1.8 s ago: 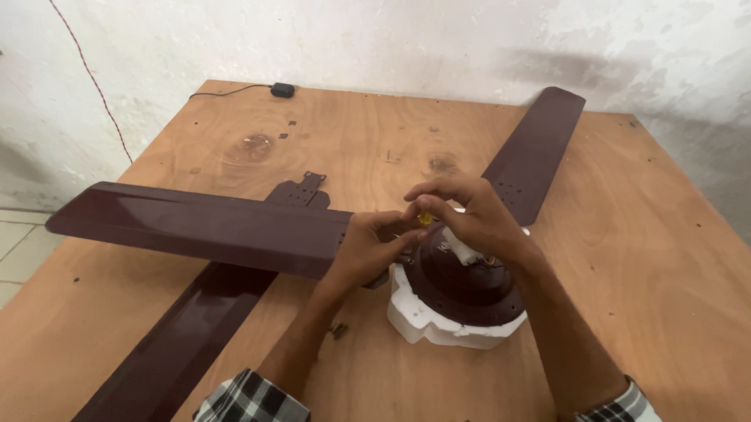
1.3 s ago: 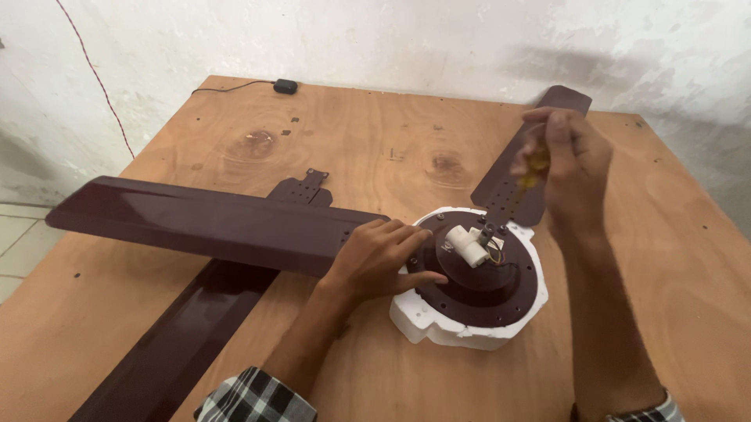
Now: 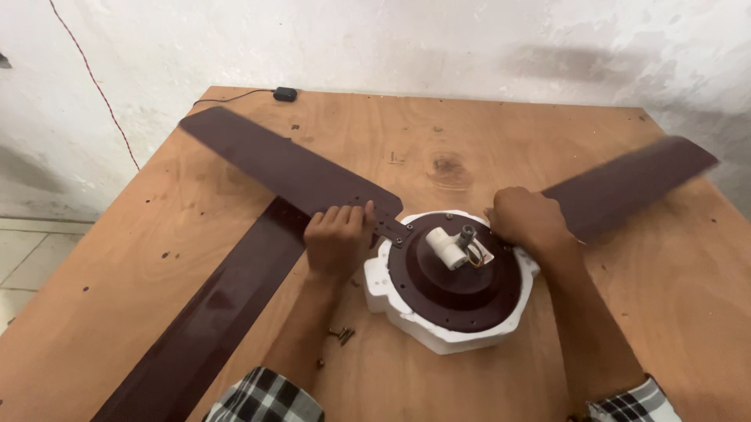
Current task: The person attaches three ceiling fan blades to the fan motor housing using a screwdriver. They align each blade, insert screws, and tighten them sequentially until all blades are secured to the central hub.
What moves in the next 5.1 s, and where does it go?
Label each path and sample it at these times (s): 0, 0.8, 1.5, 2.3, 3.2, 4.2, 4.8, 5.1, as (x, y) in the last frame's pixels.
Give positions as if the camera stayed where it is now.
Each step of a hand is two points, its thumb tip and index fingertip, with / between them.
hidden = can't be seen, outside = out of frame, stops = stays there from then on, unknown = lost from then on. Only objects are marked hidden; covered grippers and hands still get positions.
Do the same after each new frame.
maroon fan motor with two blades: (454, 271) (435, 282) (438, 282) (452, 278) (465, 269) stops
white foam packing base: (446, 339) (436, 353) (439, 353) (452, 346) (461, 335) (466, 339) stops
maroon fan blade: (211, 309) (211, 309) (211, 309) (211, 309) (206, 306) (212, 307) (219, 328) (225, 324)
left hand: (370, 204)/(356, 225) (355, 196)/(350, 229) (348, 199)/(357, 225) (377, 206)/(374, 232) (328, 217)/(269, 193) (305, 213)/(279, 209) (352, 249)/(294, 214) (348, 247)/(290, 214)
right hand: (489, 213)/(502, 216) (516, 228)/(529, 242) (435, 242)/(438, 238) (456, 247)/(461, 240) (467, 236)/(474, 221) (466, 236)/(469, 219) stops

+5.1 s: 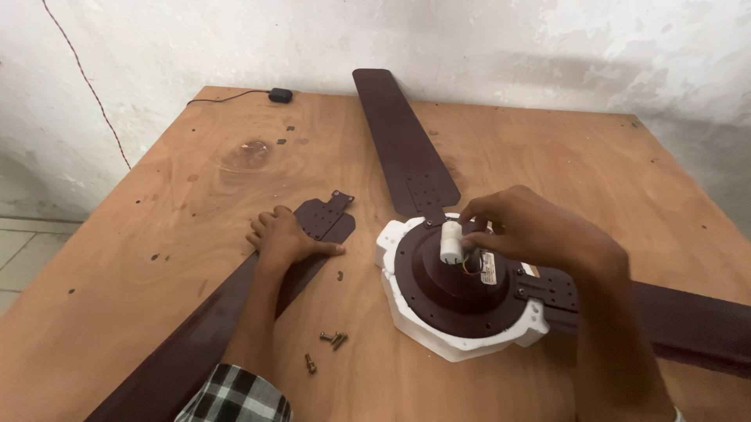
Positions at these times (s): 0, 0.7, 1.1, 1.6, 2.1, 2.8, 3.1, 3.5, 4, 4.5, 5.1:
yellow-handled screwdriver: hidden hidden hidden hidden hidden (418, 310) (414, 308) (387, 324) (436, 275) (493, 217) (487, 215)
maroon fan blade: (212, 328) (210, 330) (211, 332) (213, 339) (208, 341) (204, 345) stops
small metal screw: (310, 363) (310, 363) (310, 363) (310, 363) (310, 363) (310, 363) (310, 363) (338, 326) (369, 283) (399, 243) (399, 247)
left hand: (342, 252)/(284, 219) (342, 245)/(301, 211) (353, 234)/(317, 204) (357, 238)/(334, 223) (372, 240)/(351, 225) (387, 246)/(368, 231) stops
right hand: (461, 243)/(461, 228) (449, 238)/(452, 229) (449, 240)/(452, 227) (450, 241)/(452, 226) (445, 232)/(443, 214) (356, 340)/(355, 343) (354, 343)/(352, 344) (323, 371)/(325, 365) (417, 246)/(417, 233) (411, 247)/(403, 242) (402, 247)/(404, 247)

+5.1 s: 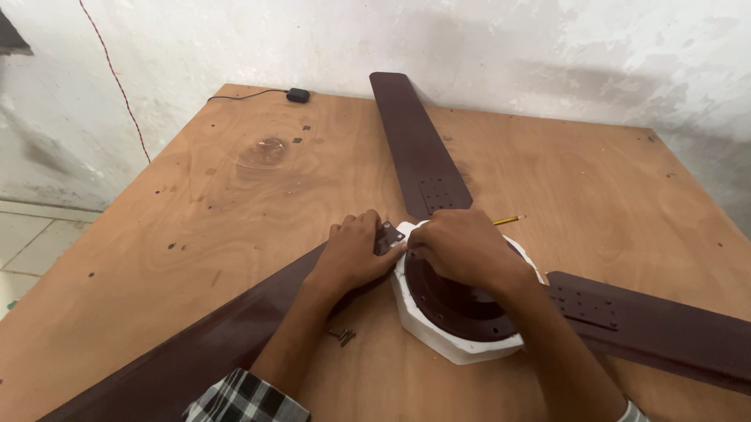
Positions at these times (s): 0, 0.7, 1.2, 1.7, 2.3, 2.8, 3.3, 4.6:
yellow-handled screwdriver: (502, 222) (512, 231) (434, 213) (430, 223) (428, 220) (427, 230) stops
maroon fan blade: (223, 336) (222, 335) (229, 334) (226, 333) (212, 344) (215, 352) stops
left hand: (403, 250)/(376, 233) (405, 246)/(377, 230) (406, 254)/(409, 247) (412, 259)/(413, 248) (410, 258)/(412, 248) (427, 261)/(417, 252) (419, 261)/(417, 253) (403, 262)/(414, 253)
right hand: (416, 248)/(417, 249) (425, 239)/(415, 226) (438, 204)/(437, 188) (429, 206)/(426, 191) (434, 206)/(418, 179) (423, 220)/(419, 199) (421, 221)/(421, 201) (426, 216)/(426, 195)

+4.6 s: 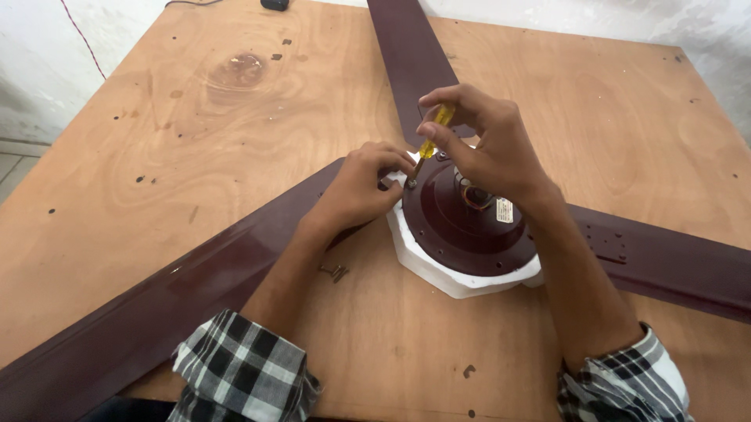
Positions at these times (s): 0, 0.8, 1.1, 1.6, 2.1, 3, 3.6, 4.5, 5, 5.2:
yellow-handled screwdriver: (428, 147) (428, 146) (429, 149) (424, 142) (418, 135) (427, 146) (427, 139) (428, 137) (425, 144) (424, 147)
left hand: (397, 188)/(411, 176) (413, 188)/(407, 180) (414, 185)/(413, 174) (416, 185)/(411, 176) (415, 184)/(411, 175) (417, 183)/(415, 171) (414, 179)/(417, 173) (415, 172)/(423, 169) (421, 176)/(418, 162) (421, 174)/(413, 165)
right hand: (426, 131)/(427, 103) (425, 128)/(429, 105) (417, 134)/(427, 111) (428, 117)/(423, 96) (432, 115)/(427, 81) (423, 119)/(437, 111) (443, 111)/(422, 91) (446, 115)/(423, 94) (427, 125)/(432, 108) (423, 126)/(437, 113)

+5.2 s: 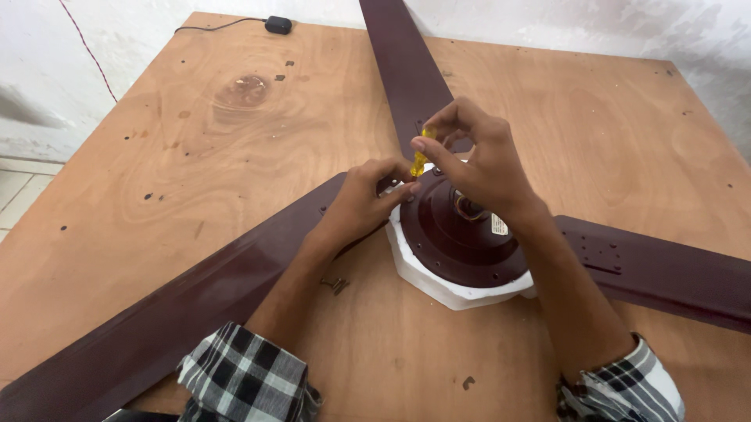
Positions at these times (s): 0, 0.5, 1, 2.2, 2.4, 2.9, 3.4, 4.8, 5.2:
right hand: (417, 142)/(431, 130) (420, 141)/(422, 121) (421, 141)/(423, 122) (417, 145)/(432, 132) (411, 146)/(437, 134) (433, 130)/(418, 111) (429, 131)/(419, 110) (418, 134)/(443, 134) (428, 129)/(408, 123)

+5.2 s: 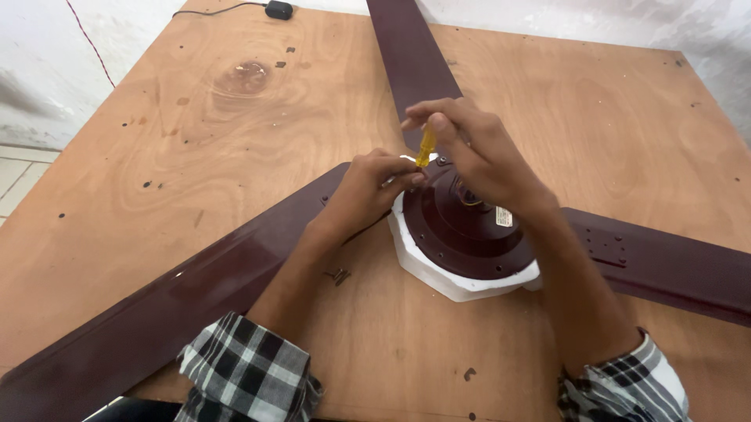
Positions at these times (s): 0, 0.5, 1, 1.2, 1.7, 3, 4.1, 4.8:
yellow-handled screwdriver: (425, 150) (424, 156) (425, 150) (421, 143) (425, 149) (461, 123) (420, 288) (446, 272)
left hand: (419, 181)/(422, 172) (417, 182)/(422, 173) (415, 178)/(423, 173) (415, 177)/(421, 172) (420, 178)/(420, 164) (409, 170)/(415, 158) (410, 169)/(414, 165) (410, 170)/(413, 166)
right hand: (434, 117)/(413, 110) (432, 129)/(422, 129) (428, 121)/(422, 105) (435, 125)/(415, 87) (437, 131)/(416, 93) (492, 73)/(472, 61) (361, 312)/(363, 311) (381, 301)/(382, 305)

